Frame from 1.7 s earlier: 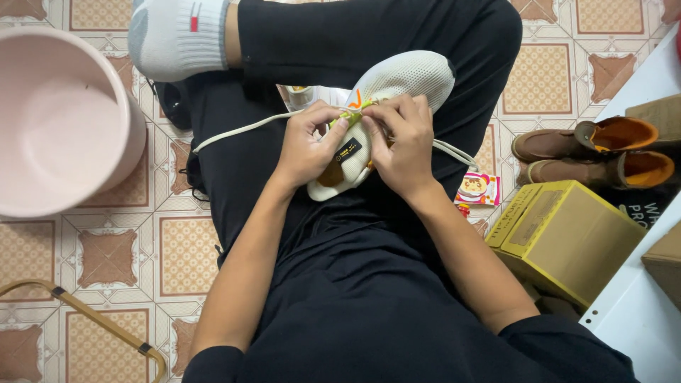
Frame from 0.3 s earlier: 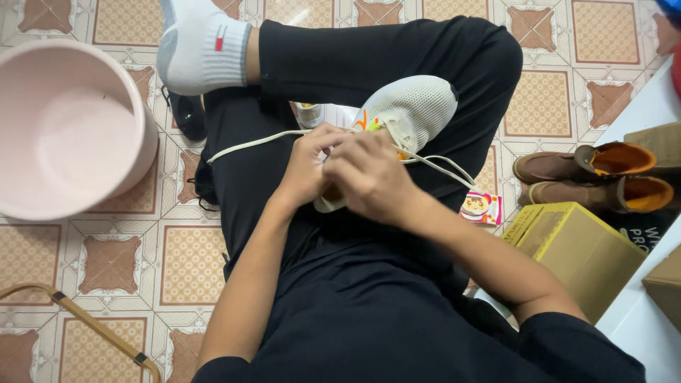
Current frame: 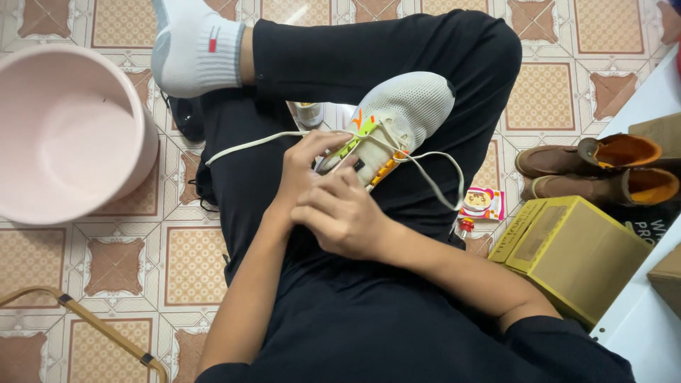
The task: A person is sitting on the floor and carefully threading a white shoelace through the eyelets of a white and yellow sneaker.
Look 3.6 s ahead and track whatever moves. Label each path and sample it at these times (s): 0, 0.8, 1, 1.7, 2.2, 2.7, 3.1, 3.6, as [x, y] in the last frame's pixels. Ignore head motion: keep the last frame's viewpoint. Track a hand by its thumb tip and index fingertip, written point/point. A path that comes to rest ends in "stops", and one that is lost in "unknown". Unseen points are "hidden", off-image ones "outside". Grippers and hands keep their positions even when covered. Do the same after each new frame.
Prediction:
white shoelace: [381, 145] [350, 148] [347, 152] [321, 166] [316, 163] [313, 166] [314, 164] [321, 166]
left hand: [358, 163]/[352, 135] [302, 191]/[298, 187] [296, 204]/[291, 200] [195, 239]/[197, 243] [43, 289]/[65, 289] [18, 308]/[23, 309] [11, 321]/[13, 314] [103, 274]/[108, 270]
right hand: [295, 209]/[287, 210] [372, 149]/[378, 146] [376, 146]/[382, 146] [377, 157]/[386, 154] [380, 149]/[389, 147] [379, 152]/[389, 154] [380, 153]/[389, 147] [369, 141]/[372, 131]

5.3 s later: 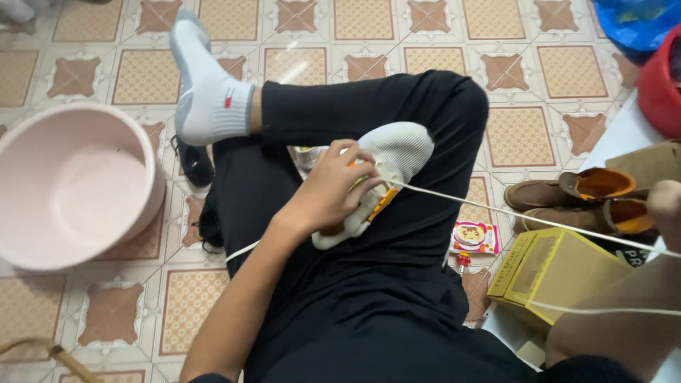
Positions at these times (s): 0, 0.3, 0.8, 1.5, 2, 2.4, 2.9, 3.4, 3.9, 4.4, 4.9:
white and yellow sneaker: [381, 179] [369, 182] [367, 185] [367, 185] [367, 185] [367, 185] [367, 176] [363, 177] stops
white shoelace: [458, 199] [488, 209] [462, 213] [423, 195] [353, 174] [344, 180] [362, 178] [360, 184] [360, 188] stops
left hand: [375, 182]/[371, 183] [377, 208]/[369, 214] [388, 218]/[383, 220] [349, 188]/[345, 206] [255, 135]/[256, 164] [245, 165]/[236, 181] [358, 235]/[354, 225] [385, 230]/[379, 212] [387, 232]/[382, 212] stops
right hand: outside outside [616, 206]/[579, 242] [512, 213]/[504, 209] [446, 196]/[440, 196] [432, 192]/[426, 188] [401, 172]/[400, 165] [398, 165]/[400, 161] [400, 171]/[402, 165] [397, 172]/[399, 168] [388, 193]/[395, 184]

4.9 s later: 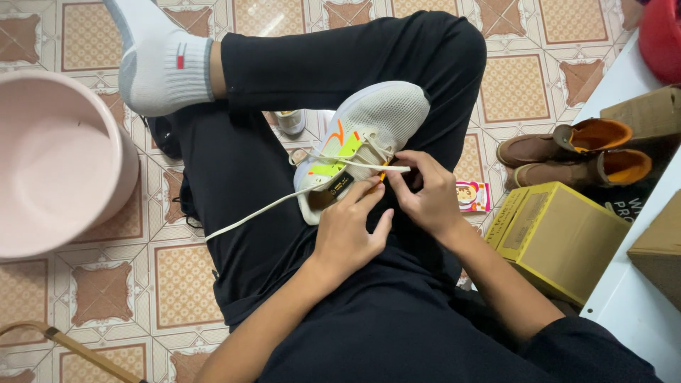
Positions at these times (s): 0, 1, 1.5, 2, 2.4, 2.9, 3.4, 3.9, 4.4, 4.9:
left hand: [391, 214]/[385, 188] [391, 213]/[385, 187] [392, 219]/[385, 188] [392, 220]/[386, 190] [391, 221]/[384, 190] [389, 220]/[385, 193] [373, 198]/[380, 193] [376, 191]/[374, 188] [372, 189]/[373, 186] [356, 216]/[355, 216]
right hand: [389, 167]/[397, 156] [399, 165]/[400, 166] [397, 166]/[396, 168] [395, 164]/[396, 167] [391, 167]/[394, 166] [385, 174]/[390, 167] [385, 179]/[387, 173] [379, 183]/[383, 176] stops

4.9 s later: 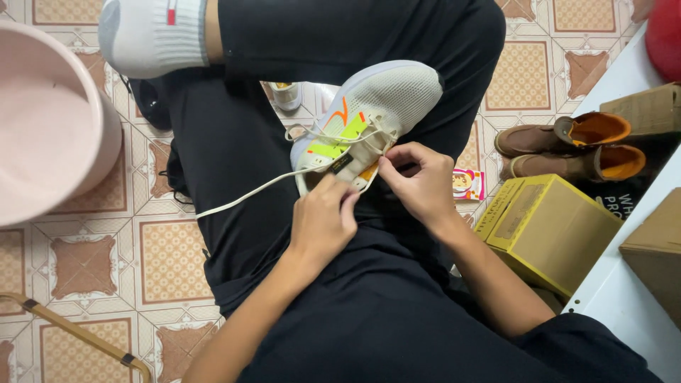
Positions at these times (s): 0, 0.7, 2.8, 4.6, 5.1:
white and yellow sneaker: [363, 126] [376, 124] [384, 118] [391, 124] [391, 124]
white shoelace: [360, 139] [352, 188] hidden [304, 199] [240, 208]
left hand: [357, 198]/[356, 198] [233, 303]/[239, 297] unknown
right hand: [379, 163]/[385, 160] [386, 160]/[388, 157] [371, 156]/[375, 149] [329, 201]/[345, 202] [307, 234]/[305, 230]

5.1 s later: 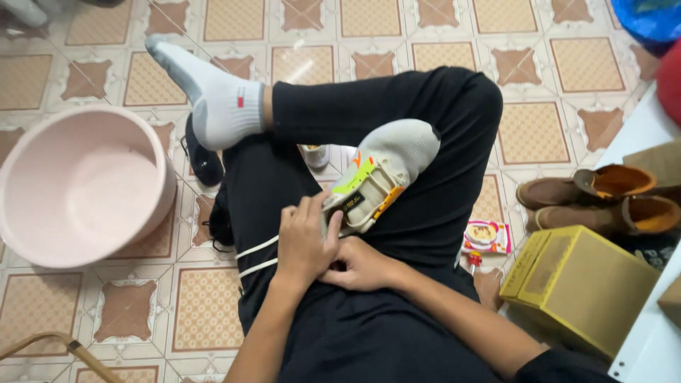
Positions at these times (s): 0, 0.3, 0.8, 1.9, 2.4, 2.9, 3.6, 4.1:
white shoelace: [266, 253] [263, 253] [329, 197] [314, 189] [292, 183] [296, 201] [310, 215] [311, 209]
left hand: [337, 216]/[328, 193] [335, 219]/[324, 203] [330, 220]/[327, 207] [305, 218]/[311, 224] [260, 199]/[273, 205] [282, 217]/[292, 223] [300, 233]/[311, 240] [295, 231]/[305, 237]
right hand: [324, 277]/[323, 274] [324, 273]/[327, 273] [324, 268]/[323, 267] [315, 234]/[326, 232] [317, 225]/[323, 228] [312, 234]/[319, 238] [320, 247]/[327, 251] [319, 244]/[326, 248]

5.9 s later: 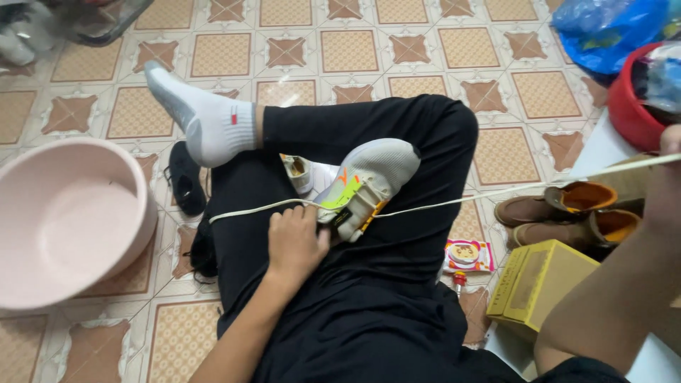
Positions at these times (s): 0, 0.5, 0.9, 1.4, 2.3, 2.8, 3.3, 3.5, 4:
white and yellow sneaker: [364, 188] [360, 197] [338, 233] [325, 229] [346, 234] [332, 221] [346, 227] [350, 227] [338, 234]
white shoelace: hidden [508, 175] [517, 185] [521, 200] [518, 184] [432, 216] [427, 232] [425, 238] [348, 216]
left hand: [324, 231]/[312, 214] [295, 216]/[300, 199] [287, 219]/[288, 210] [394, 252]/[390, 248] [495, 250]/[498, 248] [416, 254]/[420, 240] [319, 218]/[314, 212] [328, 215]/[325, 209] [325, 206]/[331, 207]

